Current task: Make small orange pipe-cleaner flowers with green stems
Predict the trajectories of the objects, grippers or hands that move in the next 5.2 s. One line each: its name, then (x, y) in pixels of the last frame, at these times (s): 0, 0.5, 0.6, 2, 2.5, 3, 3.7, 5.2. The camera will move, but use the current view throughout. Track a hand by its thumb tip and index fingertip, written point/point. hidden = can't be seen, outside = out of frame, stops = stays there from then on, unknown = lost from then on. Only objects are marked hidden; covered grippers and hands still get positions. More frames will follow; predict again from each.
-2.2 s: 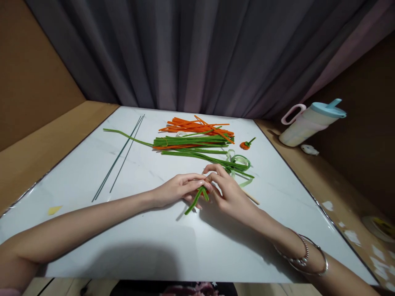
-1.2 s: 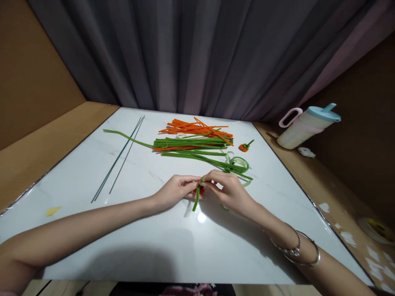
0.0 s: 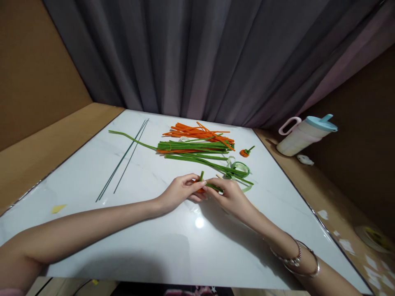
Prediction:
orange pipe-cleaner flower with green stem: (202, 187) (199, 186) (199, 186) (198, 187) (199, 186) (198, 185) (197, 181) (194, 173)
thin wooden stick: hidden hidden hidden (230, 185) hidden hidden (252, 168) (226, 201)
left hand: (207, 182)/(205, 187) (205, 179)/(203, 186) (205, 179)/(203, 186) (204, 178)/(199, 184) (202, 178)/(202, 175) (203, 177)/(203, 183) (202, 178)/(200, 176) (198, 179)/(192, 168)
right hand: (205, 186)/(202, 193) (211, 188)/(206, 194) (212, 189)/(207, 194) (245, 200)/(236, 192) unknown

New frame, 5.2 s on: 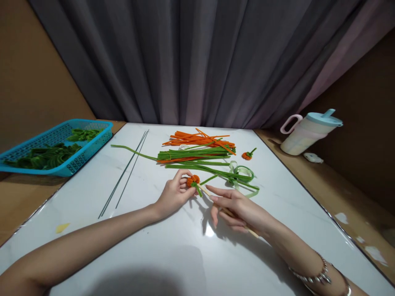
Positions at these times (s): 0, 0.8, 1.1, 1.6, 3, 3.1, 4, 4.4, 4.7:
orange pipe-cleaner flower with green stem: (194, 182) (196, 187) (195, 186) (196, 189) (196, 192) (196, 192) (197, 195) (195, 197) (196, 198)
thin wooden stick: (227, 211) (226, 216) (228, 216) (228, 220) (215, 207) (215, 207) (230, 216) (217, 213) (217, 213)
left hand: (198, 189)/(192, 178) (197, 192)/(200, 179) (197, 192)/(199, 182) (196, 194)/(199, 185) (200, 199)/(200, 189) (201, 201)/(200, 191) (203, 205)/(201, 195) (202, 208)/(202, 198) (202, 211)/(202, 201)
right hand: (211, 197)/(202, 186) (207, 195)/(195, 191) (209, 196)/(195, 191) (207, 199)/(195, 191) (208, 204)/(197, 196) (207, 204)/(196, 197) (209, 205)/(202, 197) (215, 213)/(197, 214) (219, 213)/(196, 211)

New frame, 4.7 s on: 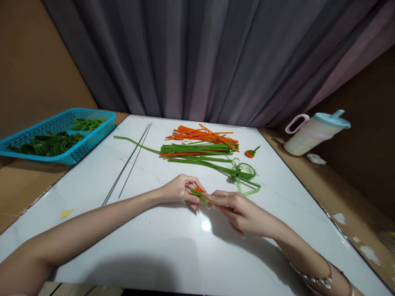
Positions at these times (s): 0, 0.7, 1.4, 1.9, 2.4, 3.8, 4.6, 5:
orange pipe-cleaner flower with green stem: (199, 192) (203, 186) (204, 186) (201, 181) (201, 183) (196, 185) (199, 178) (199, 178)
thin wooden stick: (220, 207) (225, 205) (237, 210) (252, 216) (242, 213) (243, 215) stops
left hand: (205, 204)/(204, 195) (208, 188)/(211, 195) (207, 194)/(209, 195) (207, 190)/(209, 190) (206, 192)/(209, 192) (201, 172)/(203, 189) (201, 185)/(201, 187) (199, 184)/(198, 186)
right hand: (221, 207)/(199, 205) (230, 204)/(205, 198) (223, 201)/(210, 181) (231, 200)/(214, 178) (227, 189)/(217, 185) (206, 183)/(200, 187) (210, 179)/(202, 181) (211, 181)/(203, 185)

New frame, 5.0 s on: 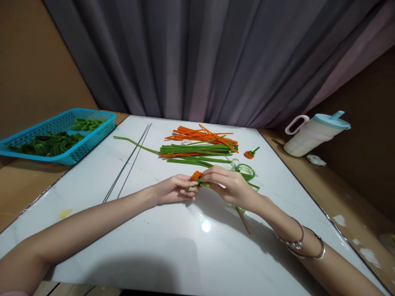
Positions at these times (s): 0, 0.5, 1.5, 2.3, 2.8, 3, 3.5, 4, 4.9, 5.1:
orange pipe-cleaner flower with green stem: (197, 178) (199, 184) (199, 185) (200, 190) (201, 188) (200, 188) (200, 187) (200, 189) (200, 184) (201, 191)
left hand: (197, 185)/(197, 186) (200, 183)/(205, 185) (200, 180)/(204, 187) (201, 185)/(205, 191) (202, 185)/(207, 189) (202, 186)/(207, 190) (202, 184)/(206, 189) (202, 187)/(208, 191) (204, 190)/(204, 186) (201, 190)/(200, 195)
right hand: (209, 182)/(201, 185) (203, 179)/(204, 184) (208, 182)/(203, 184) (207, 186)/(206, 190) (208, 187)/(206, 191) (208, 184)/(205, 189) (205, 182)/(207, 186) (208, 185)/(208, 192) (208, 185)/(206, 190) (204, 189)/(204, 193)

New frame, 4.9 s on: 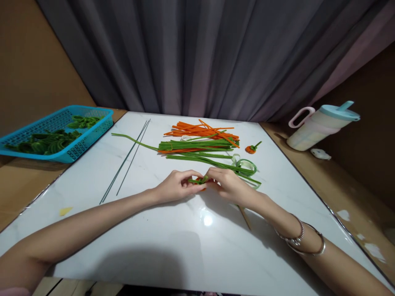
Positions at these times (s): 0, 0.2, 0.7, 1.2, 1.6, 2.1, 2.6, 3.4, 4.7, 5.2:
orange pipe-cleaner flower with green stem: (199, 181) (201, 188) (199, 191) (199, 191) (199, 190) (200, 184) (200, 187) (198, 179) (202, 186) (199, 185)
left hand: (204, 187)/(203, 182) (200, 187)/(199, 191) (200, 185)/(195, 193) (199, 183)/(193, 191) (199, 183)/(195, 192) (195, 187)/(200, 189) (196, 183)/(196, 189) (207, 188)/(205, 179) (203, 184)/(207, 188) (207, 192)/(206, 190)
right hand: (208, 182)/(206, 186) (204, 186)/(204, 189) (202, 189)/(203, 190) (206, 188)/(204, 196) (208, 191)/(205, 194) (204, 182)/(205, 192) (208, 185)/(206, 192) (206, 181)/(211, 188) (214, 186)/(211, 192) (211, 184)/(206, 189)

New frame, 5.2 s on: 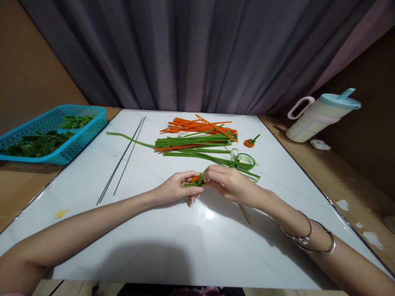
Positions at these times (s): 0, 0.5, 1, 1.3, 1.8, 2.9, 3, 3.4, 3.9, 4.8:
orange pipe-cleaner flower with green stem: (197, 181) (196, 183) (195, 183) (195, 183) (201, 181) (203, 193) (203, 195) (204, 196) (205, 196) (203, 191)
left hand: (204, 189)/(204, 186) (203, 190)/(201, 190) (198, 190)/(197, 192) (201, 189)/(202, 188) (202, 176)/(199, 180) (198, 193)/(202, 194) (198, 195)/(199, 195) (197, 196)/(195, 198) (197, 196)/(194, 196) (194, 191)/(193, 192)
right hand: (208, 180)/(204, 185) (210, 180)/(200, 187) (206, 192)/(197, 188) (208, 189)/(199, 184) (211, 186)/(203, 182) (205, 191)/(206, 195) (206, 191)/(206, 196) (217, 192)/(207, 197) (218, 190)/(207, 195) (206, 197)/(205, 194)

